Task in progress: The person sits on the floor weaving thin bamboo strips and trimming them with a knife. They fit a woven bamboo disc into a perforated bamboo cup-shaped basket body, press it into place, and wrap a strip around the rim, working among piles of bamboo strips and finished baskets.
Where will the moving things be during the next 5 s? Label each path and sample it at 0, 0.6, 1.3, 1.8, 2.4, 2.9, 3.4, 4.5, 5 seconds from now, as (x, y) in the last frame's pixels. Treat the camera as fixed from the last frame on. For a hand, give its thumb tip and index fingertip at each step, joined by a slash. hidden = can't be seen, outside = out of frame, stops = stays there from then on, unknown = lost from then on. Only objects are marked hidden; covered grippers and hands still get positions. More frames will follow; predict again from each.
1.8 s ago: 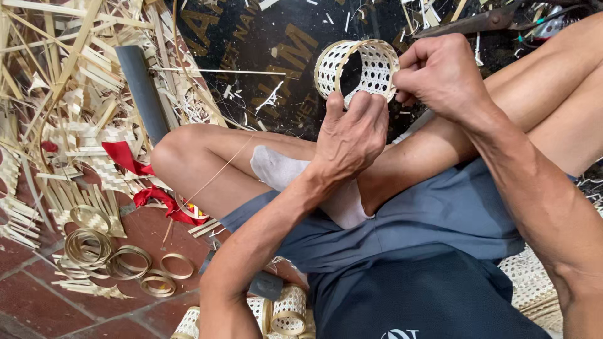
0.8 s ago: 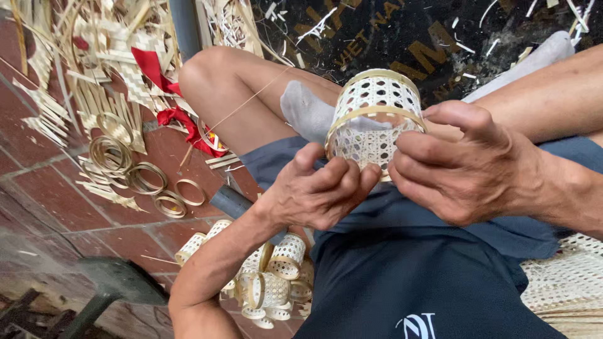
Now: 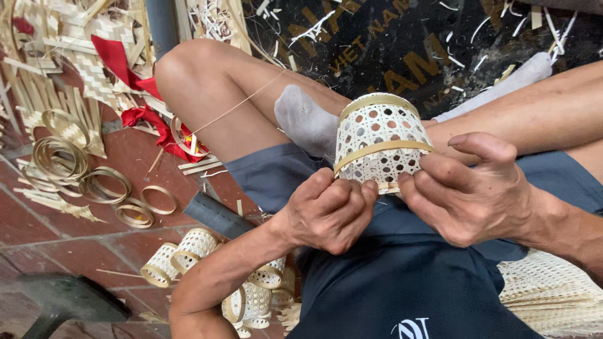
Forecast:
perforated bamboo basket body: (381, 143) (389, 129) (395, 99) (408, 5) outside (400, 16) (396, 36) (414, 11) (427, 15)
left hand: (361, 195)/(371, 181) (374, 191)/(388, 173) (364, 147)/(369, 135) outside outside outside (379, 7)/(367, 3) outside outside
right hand: (421, 197)/(405, 178) (420, 179)/(402, 160) (428, 146)/(432, 122) outside outside outside (414, 17)/(427, 2) outside unknown

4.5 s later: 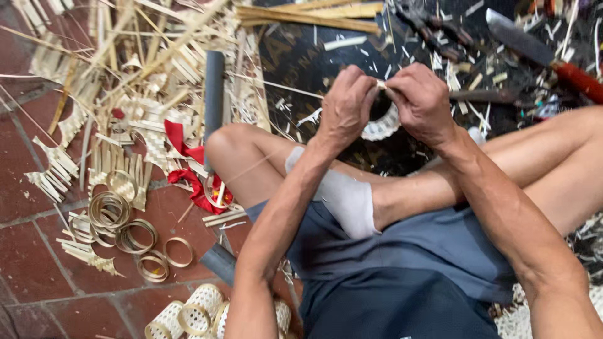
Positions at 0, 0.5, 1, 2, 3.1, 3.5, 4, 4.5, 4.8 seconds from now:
perforated bamboo basket body: (381, 111) (389, 113) (379, 113) (369, 111) (371, 112) (370, 111) (376, 102) (384, 112) (371, 146)
woven bamboo disc: hidden hidden outside (370, 108) (368, 112) (368, 111) (376, 101) (384, 111) (363, 150)
left hand: (375, 91)/(371, 90) (382, 99)/(377, 90) (363, 97)/(358, 84) (345, 110)/(346, 94) (362, 133)/(346, 99) (362, 130)/(347, 101) (368, 116)/(348, 86) (363, 118)/(358, 93) (366, 156)/(336, 111)

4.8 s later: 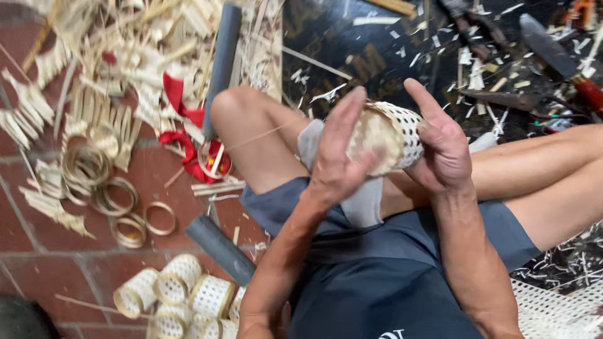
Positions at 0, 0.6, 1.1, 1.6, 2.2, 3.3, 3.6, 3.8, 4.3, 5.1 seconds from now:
perforated bamboo basket body: (388, 137) (394, 147) (387, 139) (375, 154) (397, 177) (382, 113) (381, 113) (381, 112) (394, 97) (396, 107)
woven bamboo disc: (373, 141) (409, 144) (388, 139) (375, 158) (472, 122) (472, 122) (472, 122) (472, 122) (472, 122) (474, 104)
left hand: (383, 148)/(362, 96) (421, 163)/(364, 108) (349, 151)/(346, 110) (321, 170)/(342, 126) (387, 191)/(386, 153) (384, 89)/(389, 78) (381, 91)/(388, 83) (378, 89)/(384, 82) (397, 73)/(399, 57) (375, 95)/(379, 82)
right hand: (426, 127)/(408, 88) (429, 138)/(391, 101) (423, 122)/(379, 96) (448, 165)/(373, 124) (438, 182)/(388, 159) (398, 93)/(395, 81) (396, 94)/(392, 84) (395, 94)/(390, 82) (416, 86)/(420, 81) (493, 114)/(490, 108)

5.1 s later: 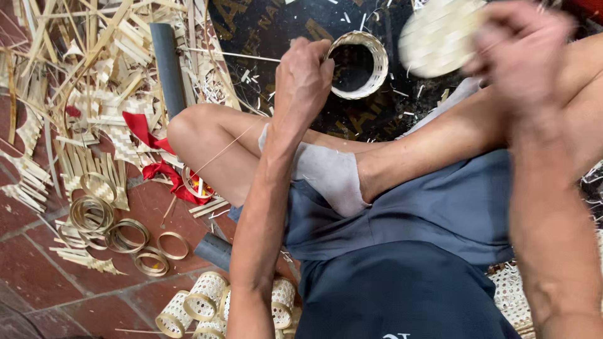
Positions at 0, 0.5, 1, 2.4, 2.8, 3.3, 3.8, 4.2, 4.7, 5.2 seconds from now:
perforated bamboo basket body: (356, 66) (363, 69) (365, 67) (366, 76) (372, 86) (376, 88) (373, 71) (357, 124) (314, 199) (325, 196)
woven bamboo disc: (443, 36) (366, 68) (367, 65) (366, 74) (372, 87) (376, 88) (374, 70) (372, 130) (317, 201) (326, 197)
left hand: (329, 61)/(329, 44) (332, 75)/(335, 53) (335, 72)/(337, 52) (347, 74)/(334, 53) (351, 79)/(340, 69) (356, 75)/(355, 58) (349, 75)/(343, 60) (302, 150)/(301, 120) (268, 213)/(305, 180) (284, 206)/(320, 178)
right hand: (466, 40)/(462, 34) (391, 63)/(392, 55) (389, 62)/(391, 56) (393, 53)/(390, 44) (401, 61)/(396, 46) (395, 68)/(393, 46) (382, 71)/(389, 36) (392, 103)/(386, 71) (316, 207)/(306, 154) (319, 207)/(315, 150)

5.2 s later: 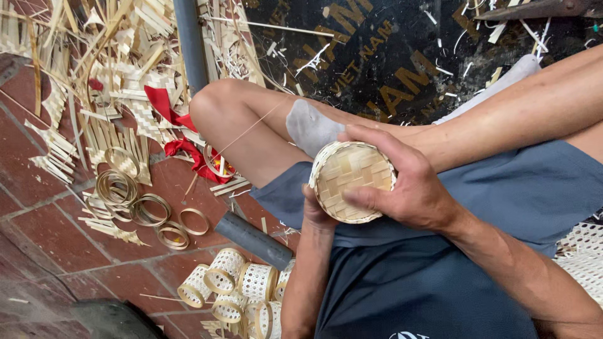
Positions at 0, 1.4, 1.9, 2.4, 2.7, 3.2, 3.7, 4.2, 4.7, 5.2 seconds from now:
perforated bamboo basket body: (352, 182) (367, 162) (397, 152) (405, 206) (428, 176) (406, 33) (365, 107) (340, 51) (384, 29) (362, 30)
woven bamboo disc: (353, 183) (367, 164) (360, 177) (396, 190) (405, 169) (433, 23) outside outside outside hidden
left hand: (306, 190)/(344, 161) (323, 176)/(322, 158) (306, 176)/(332, 137) (316, 126)/(363, 101) (329, 108)/(391, 82) (364, 49)/(351, 23) (382, 140)/(381, 104) (308, 59)/(328, 29) outside (334, 28)/(327, 11)
right hand: (351, 195)/(349, 132) (415, 150)/(398, 128) (405, 232)/(403, 239) (413, 283)/(389, 290) (407, 262)/(405, 267) (452, 22)/outside (408, 42)/(356, 55) outside unknown

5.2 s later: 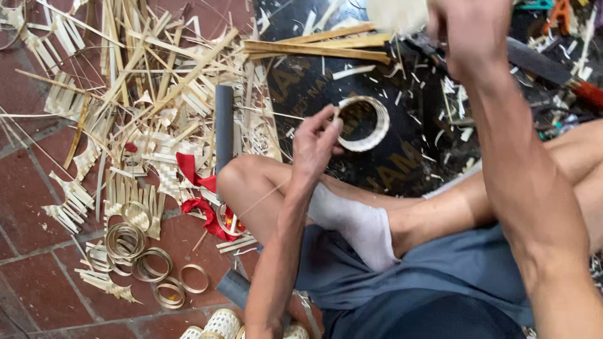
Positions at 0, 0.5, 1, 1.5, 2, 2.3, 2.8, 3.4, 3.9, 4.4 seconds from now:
perforated bamboo basket body: (361, 123) (386, 118) (386, 122) (391, 122) (388, 123) (387, 128) (391, 149) (386, 139) (389, 142) (390, 144)
woven bamboo disc: (398, 9) (397, 115) (391, 118) (394, 122) (391, 124) (389, 129) (392, 150) (387, 141) (390, 143) (392, 145)
left hand: (339, 121)/(334, 107) (363, 121)/(359, 100) (361, 123)/(359, 104) (371, 133)/(362, 109) (372, 134)/(363, 118) (374, 139)/(362, 125) (377, 138)/(367, 119) (370, 127)/(368, 111) (372, 134)/(367, 130) (372, 148)/(362, 136)
right hand: (432, 20)/outside (418, 119)/(419, 107) (413, 122)/(414, 108) (405, 121)/(418, 102) (403, 128)/(408, 109) (396, 135)/(406, 113) (398, 134)/(402, 116) (409, 136)/(412, 119) (408, 130)/(408, 124) (419, 144)/(422, 125)

